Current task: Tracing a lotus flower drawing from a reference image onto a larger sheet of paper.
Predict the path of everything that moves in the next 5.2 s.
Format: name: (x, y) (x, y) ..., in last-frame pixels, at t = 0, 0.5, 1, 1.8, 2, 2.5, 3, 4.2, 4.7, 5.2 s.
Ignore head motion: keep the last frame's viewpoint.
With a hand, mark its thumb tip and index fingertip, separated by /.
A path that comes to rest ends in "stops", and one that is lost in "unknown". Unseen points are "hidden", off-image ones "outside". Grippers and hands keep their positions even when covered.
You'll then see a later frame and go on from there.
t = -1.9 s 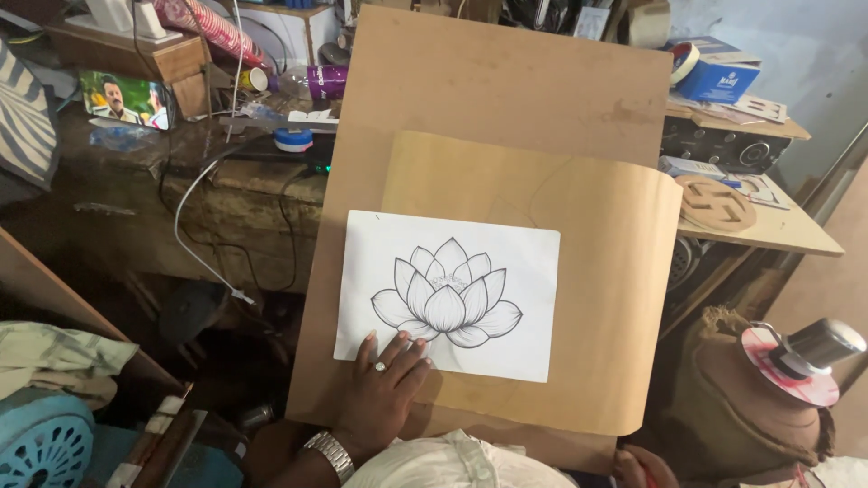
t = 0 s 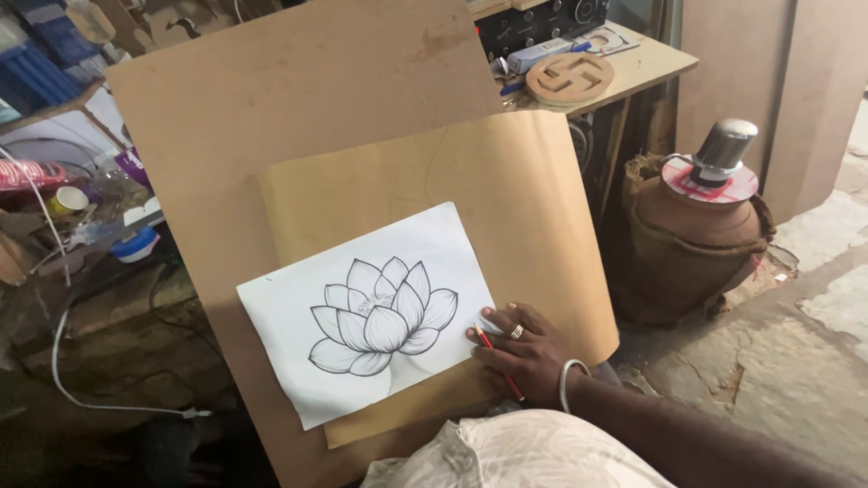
white sheet with lotus drawing: (369, 314) (369, 314) (369, 314) (313, 349) (292, 355) (235, 330) (216, 262) (270, 258) (253, 261) (250, 264)
large tan paper sheet: (441, 264) (441, 264) (441, 264) (441, 264) (441, 283) (432, 249) (427, 240) (458, 303) (403, 326) (403, 326)
red pencil: (499, 363) (499, 367) (495, 367) (627, 313) (627, 324) (639, 279) (619, 279) (649, 328) (568, 249) (437, 170)
right hand: (489, 376)/(479, 353) (484, 378)/(475, 356) (489, 378)/(476, 357) (608, 303)/(603, 302) (602, 313)/(580, 314) (608, 272)/(632, 248) (605, 274)/(625, 250) (623, 339)/(630, 314) (546, 247)/(535, 238) (414, 177)/(411, 173)

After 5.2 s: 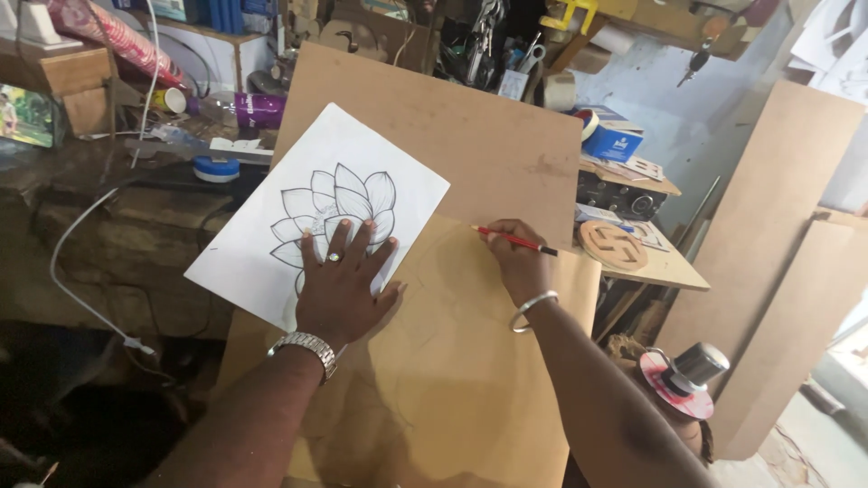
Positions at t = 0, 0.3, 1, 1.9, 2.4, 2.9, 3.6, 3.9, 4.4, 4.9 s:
red pencil: (515, 240) (511, 233) (506, 237) (504, 238) (518, 247) (506, 271) (583, 406) (585, 453) (601, 451) (596, 450)
right hand: (494, 235)/(492, 231) (490, 230)/(486, 227) (484, 233)/(483, 228) (484, 233)/(483, 228) (494, 239)/(491, 232) (485, 263)/(485, 258) (558, 386)/(568, 390) (556, 429)/(546, 418) (557, 428)/(559, 418) (555, 429)/(565, 422)

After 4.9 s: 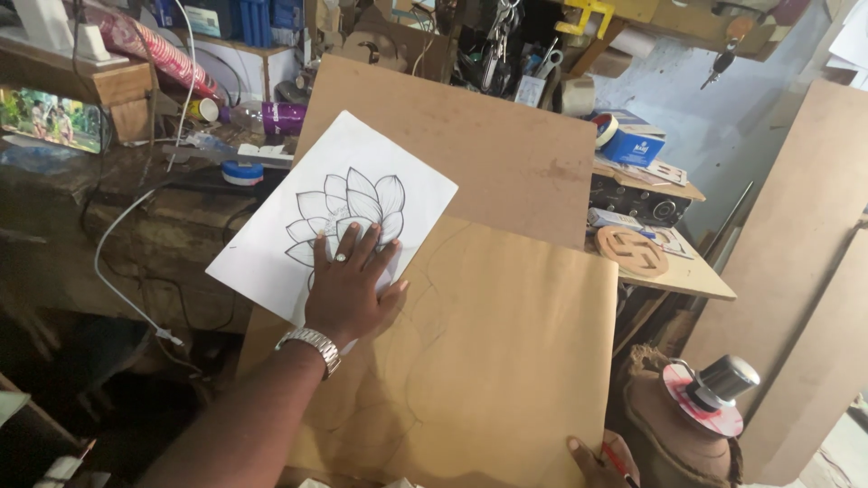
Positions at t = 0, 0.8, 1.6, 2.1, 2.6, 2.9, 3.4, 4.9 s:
white sheet with lotus drawing: (332, 229) (275, 153) (212, 140) (216, 150) stops
large tan paper sheet: (442, 355) (437, 350) (452, 346) (494, 329) (472, 299) (484, 305) (477, 300) (466, 309)
red pencil: (617, 464) (624, 471) (647, 475) (700, 444) (632, 393) (505, 392) (454, 392) (490, 354)
left hand: (401, 284)/(393, 243) (302, 212)/(297, 209) (273, 171)/(274, 167) (341, 366)/(337, 324) (403, 392)/(402, 338) (421, 379)/(423, 327) (420, 347)/(402, 296) (407, 334)/(401, 304)
right hand: (574, 439)/(585, 432) (578, 445)/(587, 438) (593, 451)/(593, 441) (644, 423)/(646, 409) (600, 387)/(610, 354) (490, 390)/(488, 348) (448, 395)/(440, 353) (475, 364)/(482, 332)

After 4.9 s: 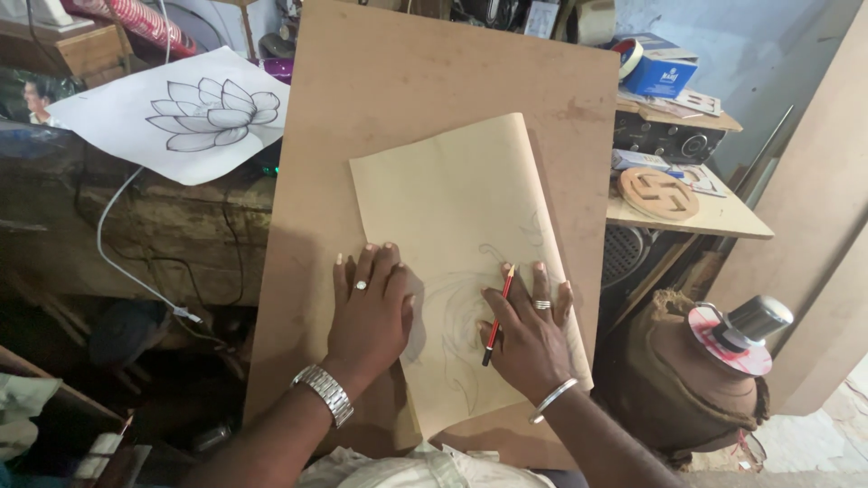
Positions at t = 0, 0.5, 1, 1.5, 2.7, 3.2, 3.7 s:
large tan paper sheet: (468, 274) (468, 275) (461, 278) (462, 283) (572, 263) (537, 264) (539, 268)
red pencil: (498, 316) (484, 316) (478, 218) (478, 221) (704, 418) (680, 394) (684, 400)
left hand: (409, 301)/(401, 270) (436, 289)/(430, 243) (431, 288)/(429, 243) (424, 288)/(428, 246) (510, 335)/(512, 278) (563, 392)/(591, 353) outside/(657, 432)
right hand: (482, 327)/(488, 293) (471, 326)/(474, 291) (468, 231)/(470, 198) (478, 240)/(471, 199) (642, 388)/(654, 363) (617, 394)/(621, 374) (642, 375)/(650, 357)

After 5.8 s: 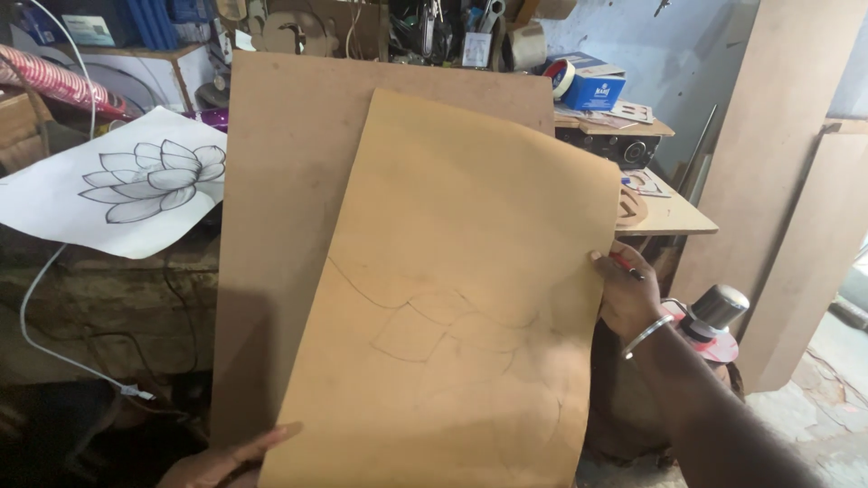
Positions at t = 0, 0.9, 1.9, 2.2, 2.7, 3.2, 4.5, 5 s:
large tan paper sheet: (454, 309) (462, 298) (460, 350) (454, 350) (449, 352) (446, 353) (442, 363) (438, 369)
red pencil: (625, 266) (599, 299) (682, 388) (523, 430) (517, 414) (516, 415) (515, 422) (514, 427)
left hand: (268, 477)/(285, 427) (331, 313)/(334, 309) (343, 315)/(316, 322) (339, 311)/(312, 316) (349, 310)/(323, 276) (400, 308)/(383, 267) (415, 283)/(397, 264) (410, 292)/(382, 264)
right hand: (594, 252)/(592, 244) (578, 291)/(569, 275) (645, 359)/(646, 336) (502, 445)/(505, 405) (491, 432)/(497, 385) (489, 434)/(496, 388) (489, 442)/(494, 396) (491, 450)/(493, 404)

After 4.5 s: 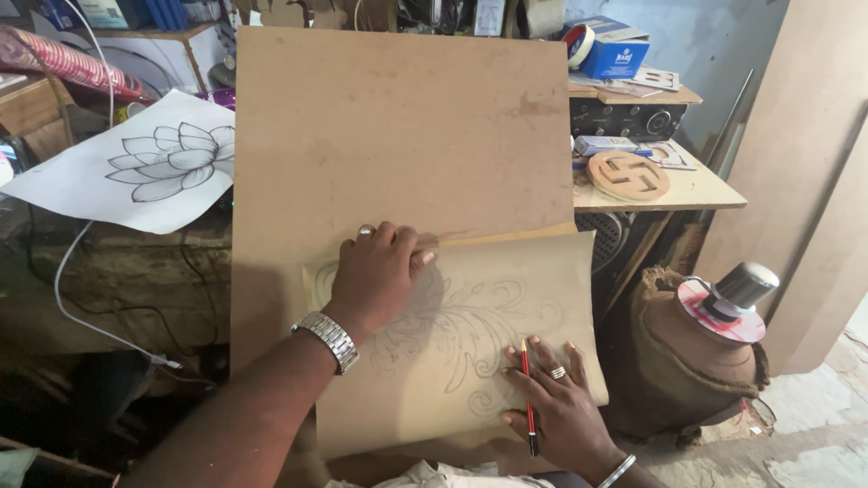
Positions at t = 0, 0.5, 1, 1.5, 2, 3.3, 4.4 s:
large tan paper sheet: (454, 339) (451, 345) (449, 353) (449, 315) (442, 306) (442, 304) (440, 282)
red pencil: (529, 397) (529, 403) (531, 406) (513, 347) (450, 352) (446, 359) (490, 318)
left hand: (427, 260)/(408, 241) (422, 269)/(394, 242) (419, 279)/(406, 275) (400, 241)/(387, 248) (401, 242)/(384, 243) (399, 243)/(385, 238) (381, 236)/(365, 241)
right hand: (503, 416)/(508, 372) (505, 424)/(507, 380) (509, 431)/(506, 383) (495, 367)/(495, 325) (434, 368)/(436, 329) (423, 391)/(428, 341) (483, 334)/(503, 285)

